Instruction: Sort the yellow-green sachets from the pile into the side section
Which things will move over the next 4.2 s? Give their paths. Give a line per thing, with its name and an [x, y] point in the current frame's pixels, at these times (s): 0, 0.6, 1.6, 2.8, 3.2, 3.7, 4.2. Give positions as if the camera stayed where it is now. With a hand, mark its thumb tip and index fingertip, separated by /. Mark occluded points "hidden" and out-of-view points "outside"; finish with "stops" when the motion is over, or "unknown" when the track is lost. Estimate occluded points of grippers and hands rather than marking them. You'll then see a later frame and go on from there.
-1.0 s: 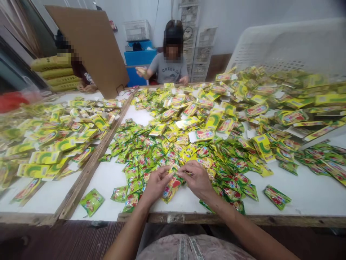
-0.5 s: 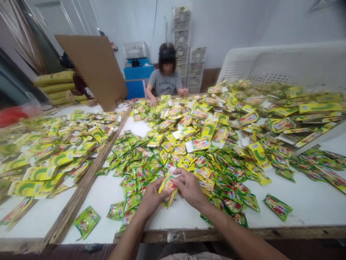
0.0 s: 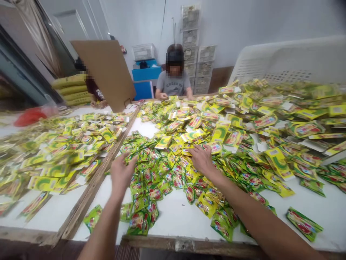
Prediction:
small yellow carton with white flap: [163, 142] [163, 142] [163, 142] [165, 139] [176, 157] [185, 165] [179, 178]
left hand: [136, 154]/[129, 152] [175, 165]/[170, 162] [180, 175]/[176, 166] [159, 143]/[159, 141] [166, 152]/[168, 151] [192, 166]/[190, 163] [182, 171]/[182, 171]
right hand: [195, 155]/[187, 152] [186, 162]/[180, 159] [193, 161]/[191, 163] [193, 161]/[192, 161] [184, 175]/[185, 173] [184, 179]/[180, 176] [197, 159]/[199, 158]

